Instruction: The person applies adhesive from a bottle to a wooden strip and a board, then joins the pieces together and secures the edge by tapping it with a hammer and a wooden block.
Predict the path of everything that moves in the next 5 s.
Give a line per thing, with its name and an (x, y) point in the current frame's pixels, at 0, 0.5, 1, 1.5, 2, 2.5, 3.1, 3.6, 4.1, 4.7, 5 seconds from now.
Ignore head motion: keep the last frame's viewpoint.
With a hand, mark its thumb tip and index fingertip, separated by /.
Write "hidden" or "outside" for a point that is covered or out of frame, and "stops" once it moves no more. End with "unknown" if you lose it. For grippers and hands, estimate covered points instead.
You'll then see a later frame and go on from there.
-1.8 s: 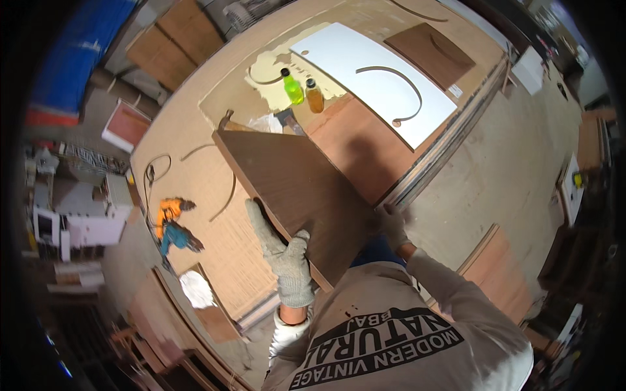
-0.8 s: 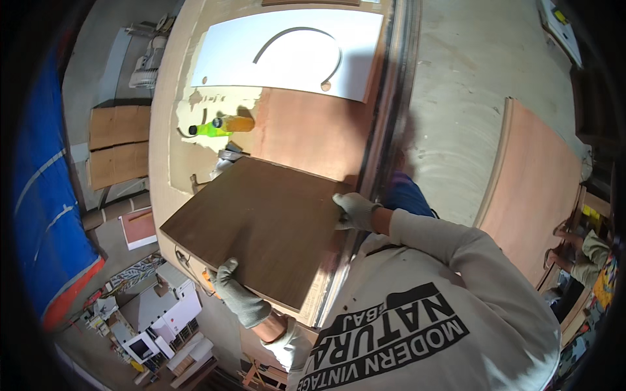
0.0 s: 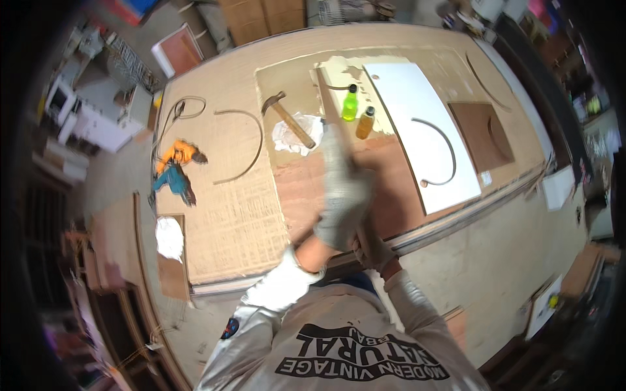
dark wood-grain panel: (337, 156) (346, 165) (356, 171) (362, 172) (377, 169) (350, 178) (296, 178) (301, 171) (302, 194) (317, 193) (300, 178)
left hand: (367, 174)/(334, 127) (402, 177)/(387, 130) (416, 172)/(411, 131) (430, 169)/(420, 131) (448, 160)/(435, 126) (407, 170)/(388, 122) (312, 201)/(284, 164) (313, 200)/(294, 171) (298, 196)/(284, 182) (311, 181)/(290, 163) (317, 189)/(287, 164)
right hand: (357, 244)/(355, 238) (370, 238)/(367, 235) (386, 235)/(384, 232) (407, 298)/(404, 301) (404, 302)/(400, 306) (400, 297)/(398, 300) (381, 269)/(380, 269) (362, 161)/(356, 166) (200, 132)/(191, 125) (270, 138)/(260, 134) (262, 126)/(248, 123)

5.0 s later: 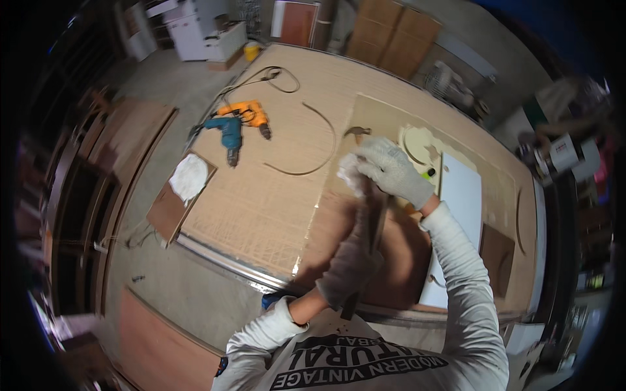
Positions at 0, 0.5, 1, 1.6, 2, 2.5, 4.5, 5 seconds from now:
dark wood-grain panel: (370, 230) (344, 229) (368, 237) (340, 224) (332, 223) (334, 226) (329, 233) (328, 235)
left hand: (375, 245)/(369, 213) (371, 235)/(364, 220) (398, 244)/(398, 238) (345, 214)/(351, 199) (333, 211)/(334, 198) (332, 219)/(339, 201) (295, 239)/(307, 206) (282, 229)/(292, 213)
right hand: (366, 165)/(358, 154) (347, 292)/(345, 290) (334, 274)/(335, 268) (360, 289)/(349, 281) (354, 289)/(342, 281) (354, 291)/(345, 282) (333, 300)/(329, 298) (342, 299)/(334, 296)

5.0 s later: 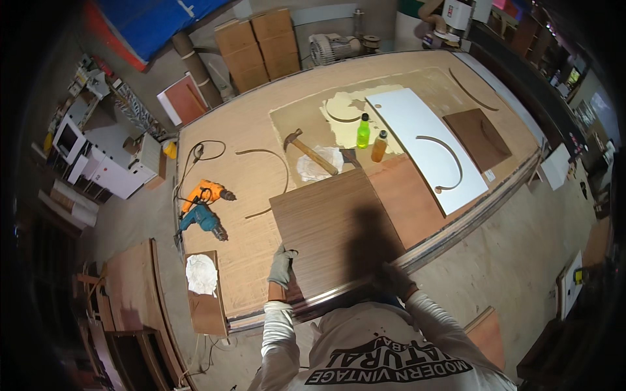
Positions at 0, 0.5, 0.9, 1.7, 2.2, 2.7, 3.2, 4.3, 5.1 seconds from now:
dark wood-grain panel: (335, 231) (344, 220) (344, 220) (344, 220) (344, 220) hidden hidden hidden hidden
left hand: (296, 254)/(293, 238) (301, 250)/(306, 248) (397, 257)/(398, 256) outside outside outside outside outside outside
right hand: (386, 265)/(378, 268) (406, 305)/(405, 311) (414, 303)/(411, 304) (408, 312)/(412, 314) (313, 347)/(318, 347) (267, 381)/(271, 381) (218, 369)/(219, 367) outside outside/(226, 389)

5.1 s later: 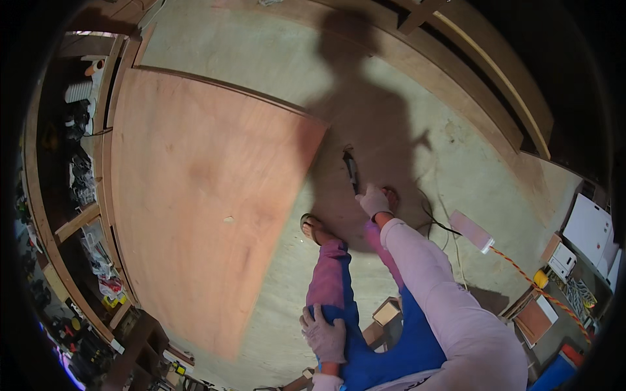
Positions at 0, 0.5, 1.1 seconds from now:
black and silver utility knife: (351, 171) (351, 164) (412, 360)
left hand: (337, 322)/(316, 306) (317, 305)/(299, 287) (393, 361)/(396, 336)
right hand: (357, 196)/(369, 186) (349, 175)/(356, 163) (404, 370)/(395, 376)

